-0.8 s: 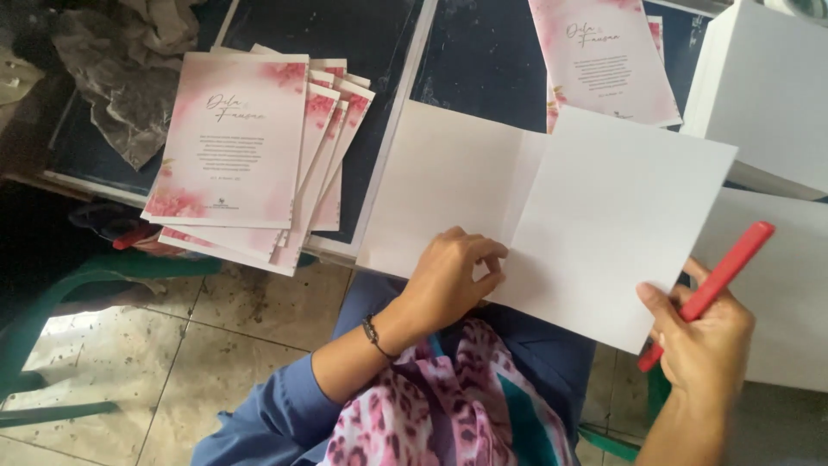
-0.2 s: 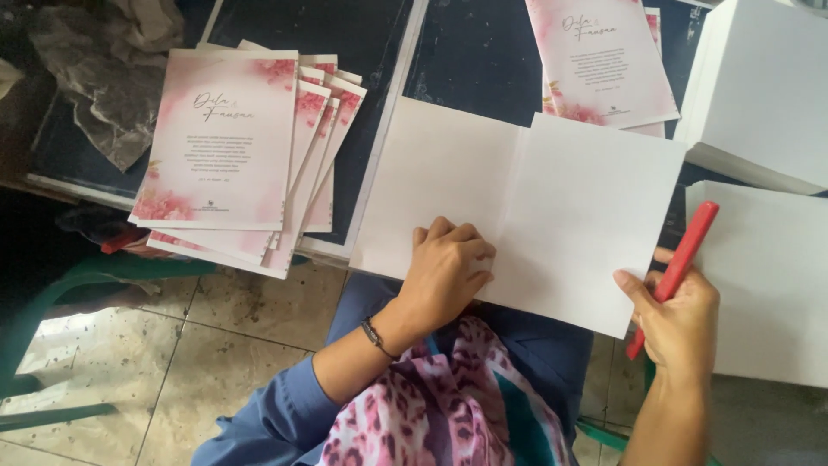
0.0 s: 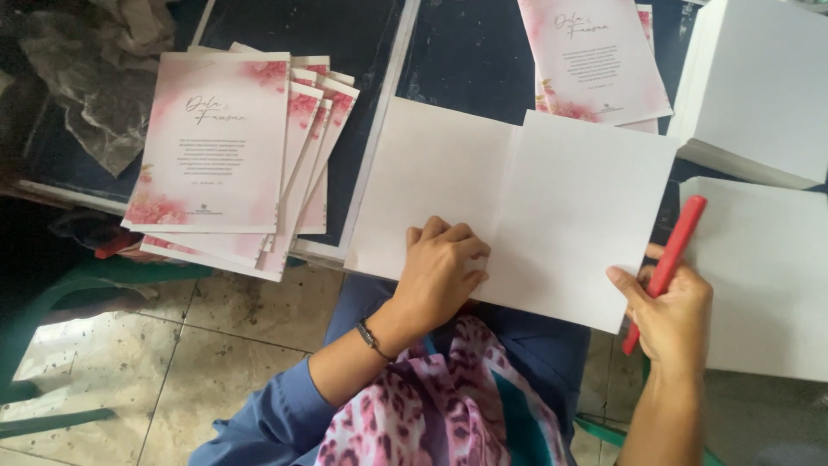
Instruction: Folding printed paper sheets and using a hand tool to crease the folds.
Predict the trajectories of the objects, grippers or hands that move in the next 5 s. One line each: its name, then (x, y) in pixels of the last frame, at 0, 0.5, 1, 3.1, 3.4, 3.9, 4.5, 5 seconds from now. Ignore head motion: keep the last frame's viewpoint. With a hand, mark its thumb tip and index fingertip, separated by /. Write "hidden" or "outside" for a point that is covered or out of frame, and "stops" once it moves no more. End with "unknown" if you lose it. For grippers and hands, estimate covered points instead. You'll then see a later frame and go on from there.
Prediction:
red creasing tool: (665, 272) (644, 244) (620, 243) (420, 268) (545, 183) (567, 121) (599, 335) (567, 329)
pink floral invitation card: (492, 211) (494, 208) (465, 210) (469, 205) (479, 213) (258, 151) stops
pink floral invitation card: (593, 54) (593, 54) (593, 54) (593, 54) (593, 54) (602, 47) (495, 226) (482, 216)
blank white insert sheet: (574, 220) (566, 225) (535, 231) hidden hidden hidden hidden hidden
left hand: (482, 272)/(483, 260) (485, 292)/(502, 276) (388, 291)/(392, 289) (384, 255)/(372, 218) (423, 239)/(400, 212) (197, 180)/(162, 148) (463, 239)/(469, 216) (522, 314)/(511, 310)
right hand: (611, 269)/(638, 254) (597, 268)/(627, 260) (574, 273)/(602, 262) (474, 284)/(435, 255) (563, 213)/(555, 185) (557, 130)/(570, 106) (572, 335)/(563, 332) (530, 317)/(529, 303)

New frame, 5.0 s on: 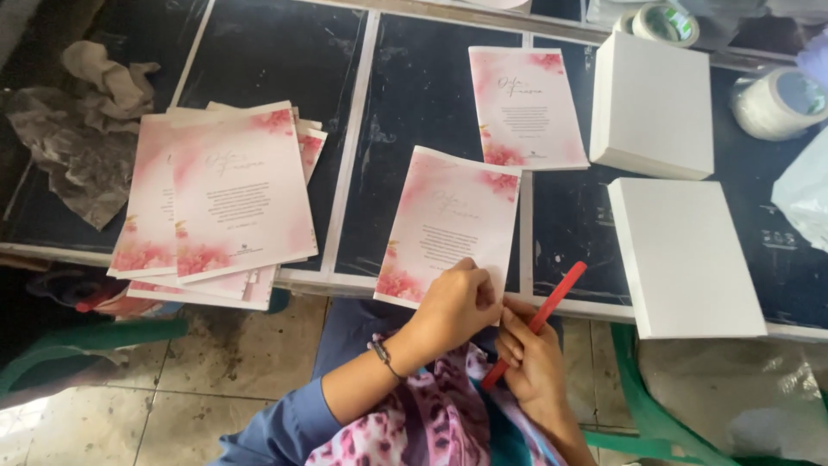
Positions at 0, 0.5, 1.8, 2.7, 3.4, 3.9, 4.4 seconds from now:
red creasing tool: (537, 322) (531, 326) (609, 277) (686, 293) (607, 263) (586, 246) (578, 245)
blank white insert sheet: (688, 258) (688, 258) (688, 258) (606, 217) (524, 229) (512, 237) (513, 241)
left hand: (495, 311)/(484, 308) (480, 339)/(478, 317) (327, 293)/(339, 271) (456, 274)/(459, 248) (454, 284)/(450, 268) (448, 290)/(451, 268) (389, 328)/(394, 292)
right hand: (503, 316)/(500, 305) (499, 315)/(498, 315) (602, 302)/(605, 300) (642, 281)/(678, 260) (563, 266)/(584, 248) (547, 271)/(571, 257) (548, 273)/(570, 263)

